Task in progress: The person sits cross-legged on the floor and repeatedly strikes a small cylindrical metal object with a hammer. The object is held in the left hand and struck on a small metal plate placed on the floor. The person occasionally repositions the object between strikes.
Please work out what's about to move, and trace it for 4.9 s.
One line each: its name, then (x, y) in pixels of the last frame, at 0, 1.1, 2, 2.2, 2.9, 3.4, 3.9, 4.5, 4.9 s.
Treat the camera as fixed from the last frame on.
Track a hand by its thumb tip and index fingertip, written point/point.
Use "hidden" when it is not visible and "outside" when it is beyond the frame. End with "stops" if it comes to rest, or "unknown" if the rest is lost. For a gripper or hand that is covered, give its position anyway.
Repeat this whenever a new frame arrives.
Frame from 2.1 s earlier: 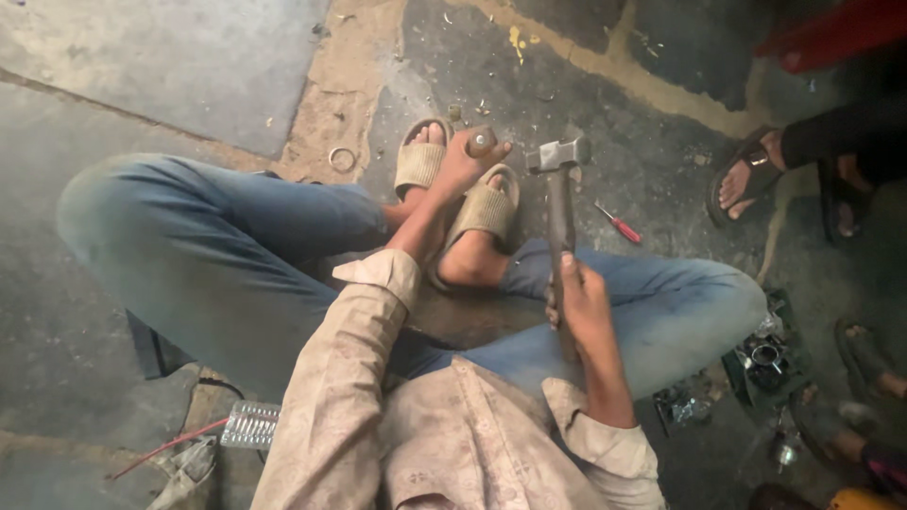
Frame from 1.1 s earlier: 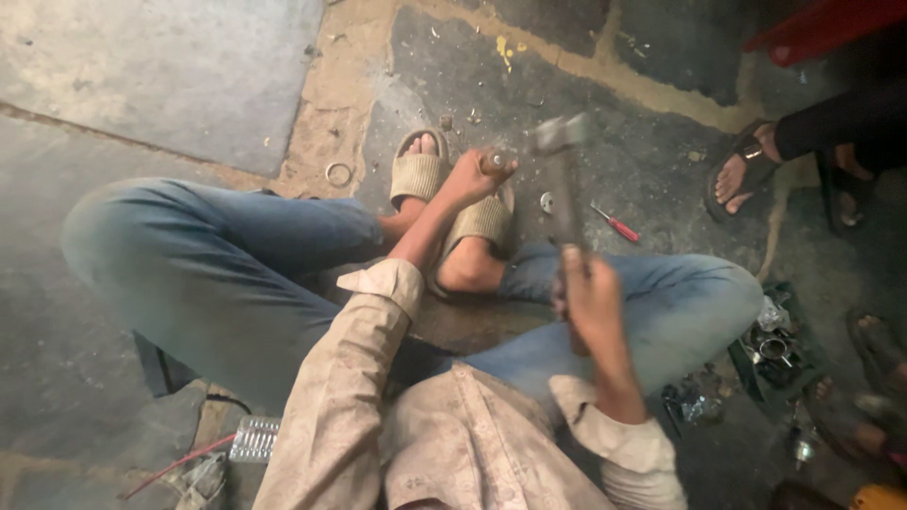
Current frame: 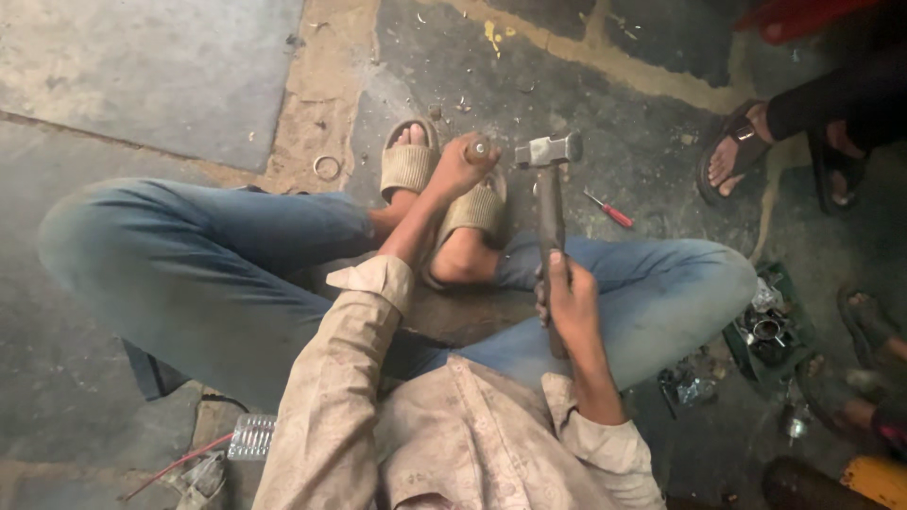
hammer with dark wooden handle: (550, 224) (810, 305) (636, 242) (632, 238) (615, 228) (521, 210) (554, 220) (528, 238) (541, 236)
orange-handled screwdriver: (476, 150) (489, 159) (457, 150) (461, 152) (473, 157) (487, 167) (499, 166) (465, 143) (474, 149)
left hand: (497, 152)/(482, 158) (501, 166)/(494, 160) (481, 146)/(464, 159) (483, 150)/(467, 161) (493, 162)/(482, 167) (499, 169)/(489, 169) (505, 167)/(500, 160) (491, 140)/(475, 150) (495, 150)/(478, 157)
right hand: (557, 256)/(540, 279) (758, 287)/(694, 272) (608, 297)/(579, 292) (603, 294)/(575, 291) (582, 282)/(567, 272) (520, 244)/(532, 250) (551, 242)/(558, 271) (537, 258)/(528, 285) (544, 256)/(535, 282)

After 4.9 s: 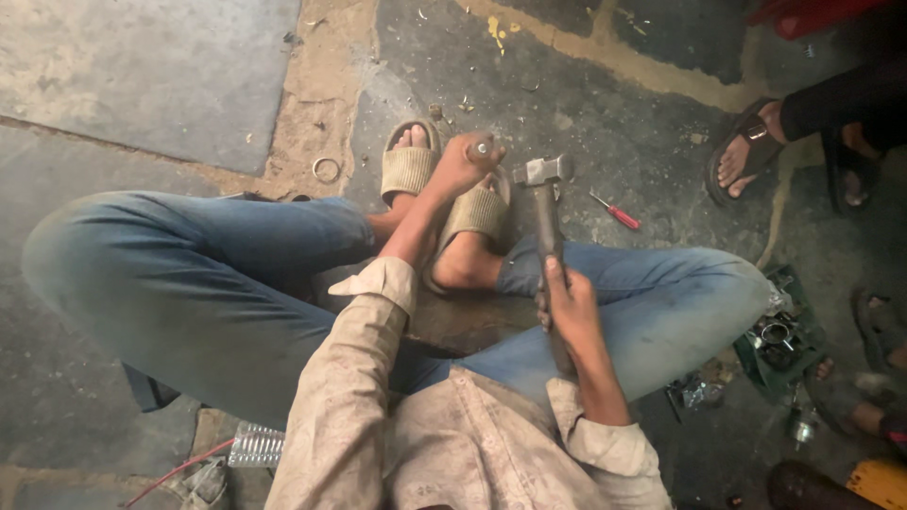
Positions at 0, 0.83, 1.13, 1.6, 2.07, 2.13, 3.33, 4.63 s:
hammer with dark wooden handle: (548, 241) (597, 182) (552, 221) (546, 222) (690, 157) (837, 209) (544, 232) (542, 220)
orange-handled screwdriver: (479, 150) (496, 149) (478, 135) (478, 141) (496, 145) (496, 145) (476, 130) (488, 142)
left hand: (501, 151)/(483, 158) (511, 152)/(501, 156) (501, 134)/(480, 145) (501, 137)/(481, 149) (513, 145)/(502, 145) (515, 145)/(504, 145) (497, 124)/(478, 136) (506, 144)/(497, 144)
right hand: (551, 262)/(542, 287) (600, 217)/(589, 249) (558, 241)/(549, 270) (554, 244)/(545, 272) (669, 230)/(639, 230) (826, 253)/(749, 199) (552, 244)/(538, 274) (547, 238)/(539, 266)

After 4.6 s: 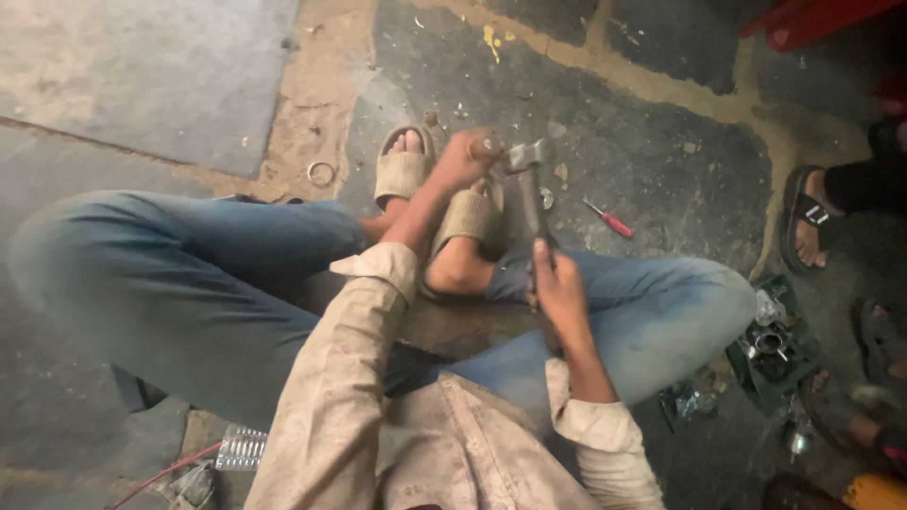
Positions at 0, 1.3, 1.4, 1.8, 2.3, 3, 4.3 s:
hammer with dark wooden handle: (534, 224) (527, 243) (527, 244) (576, 195) (549, 225) (557, 233) (540, 238)
orange-handled screwdriver: (482, 147) (467, 129) (470, 131) (489, 147) (478, 147) (494, 175) (460, 136)
left hand: (500, 149)/(491, 149) (492, 128)/(471, 143) (495, 131)/(475, 144) (508, 147)/(494, 146) (495, 150)/(485, 147) (513, 182)/(516, 167) (486, 132)/(469, 144)
right hand: (539, 242)/(531, 270) (537, 255)/(523, 284) (538, 256)/(524, 284) (586, 233)/(566, 260) (548, 239)/(536, 272) (571, 233)/(544, 256) (555, 239)/(530, 264)

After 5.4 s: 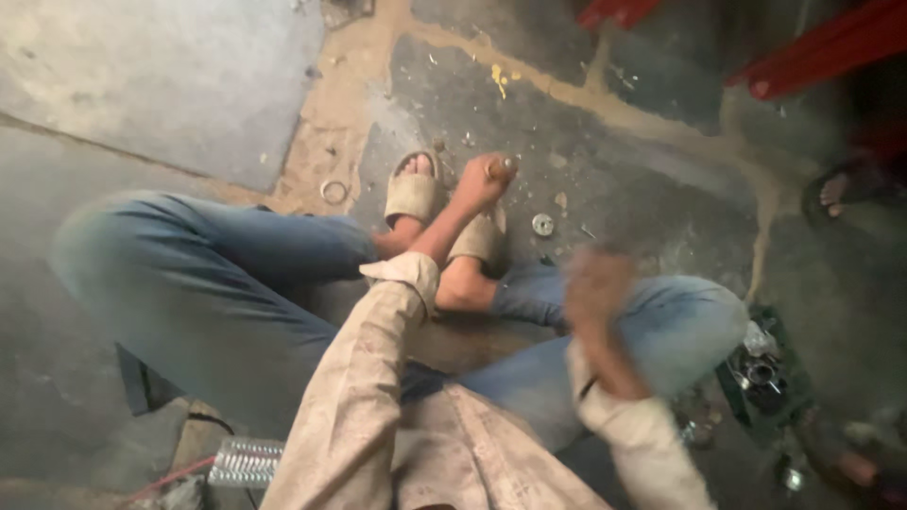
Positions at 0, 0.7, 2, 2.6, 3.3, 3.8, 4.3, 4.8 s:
hammer with dark wooden handle: (602, 234) (524, 260) (806, 282) (550, 240) (566, 256) (574, 265) (569, 259) (706, 257)
orange-handled screwdriver: (499, 167) (474, 157) (497, 170) (485, 164) (477, 164) (517, 222) (486, 137) (515, 201)
left hand: (511, 171)/(511, 167) (500, 155)/(480, 166) (513, 178)/(505, 178) (508, 167)/(494, 172) (496, 168)/(489, 167) (537, 240)/(537, 229) (512, 149)/(507, 145) (536, 207)/(529, 195)
right hand: (575, 237)/(583, 252) (531, 275)/(522, 300) (709, 252)/(673, 251) (547, 250)/(541, 275) (571, 261)/(556, 291) (586, 267)/(561, 289) (578, 268)/(555, 289) (663, 285)/(628, 289)

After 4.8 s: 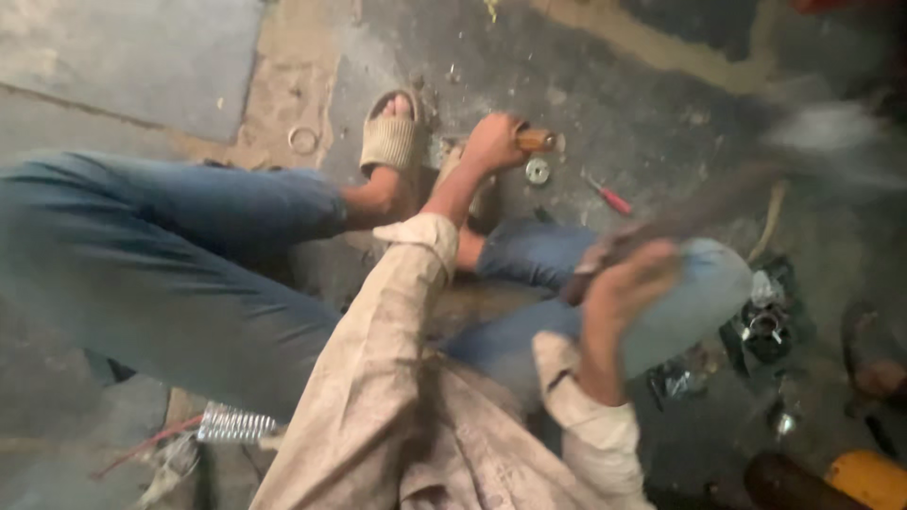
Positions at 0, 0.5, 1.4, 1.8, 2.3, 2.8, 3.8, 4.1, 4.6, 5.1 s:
hammer with dark wooden handle: (716, 205) (610, 197) (552, 217) (544, 220) (538, 224) (533, 221) (534, 242) (541, 228) (535, 204) (567, 196)
orange-handled screwdriver: (507, 142) (497, 162) (460, 199) (461, 198) (453, 201) (446, 198) (443, 172) (440, 175) (441, 182) (429, 47)
left hand: (530, 148)/(523, 135) (514, 189)/(518, 174) (466, 226)/(473, 215) (466, 226)/(476, 215) (451, 224)/(450, 215) (445, 219)/(441, 214) (452, 197)/(459, 186) (440, 184)/(443, 183) (438, 192)/(442, 186) (459, 60)/(457, 55)
right hand: (663, 239)/(624, 242) (610, 218)/(578, 240) (566, 224)/(537, 249) (558, 225)/(532, 252) (555, 229)/(528, 254) (550, 225)/(523, 252) (561, 262)/(561, 236) (555, 247)/(561, 223) (552, 232)/(560, 213) (574, 208)/(588, 198)

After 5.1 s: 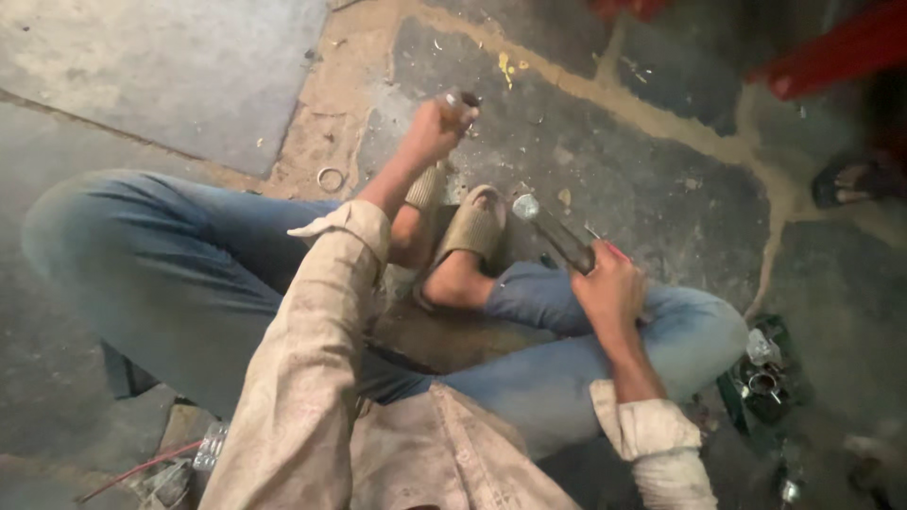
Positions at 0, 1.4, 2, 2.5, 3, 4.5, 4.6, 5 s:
hammer with dark wooden handle: (571, 248) (572, 257) (571, 252) (568, 257) (571, 256) (853, 281) (600, 219) (551, 248)
orange-handled screwdriver: (452, 111) (429, 158) (461, 142) (450, 154) (461, 155) (493, 172) (494, 172) (471, 151)
left hand: (478, 122)/(476, 118) (458, 162)/(460, 160) (491, 142)/(474, 152) (475, 154)/(463, 167) (486, 157)/(471, 166) (508, 175)/(501, 164) (507, 172)/(500, 161) (492, 148)/(480, 156)
right hand: (578, 259)/(590, 251) (579, 267)/(593, 259) (582, 265)/(595, 257) (575, 271)/(589, 260) (572, 267)/(587, 258) (737, 308)/(687, 271) (564, 250)/(573, 261) (556, 261)/(542, 289)

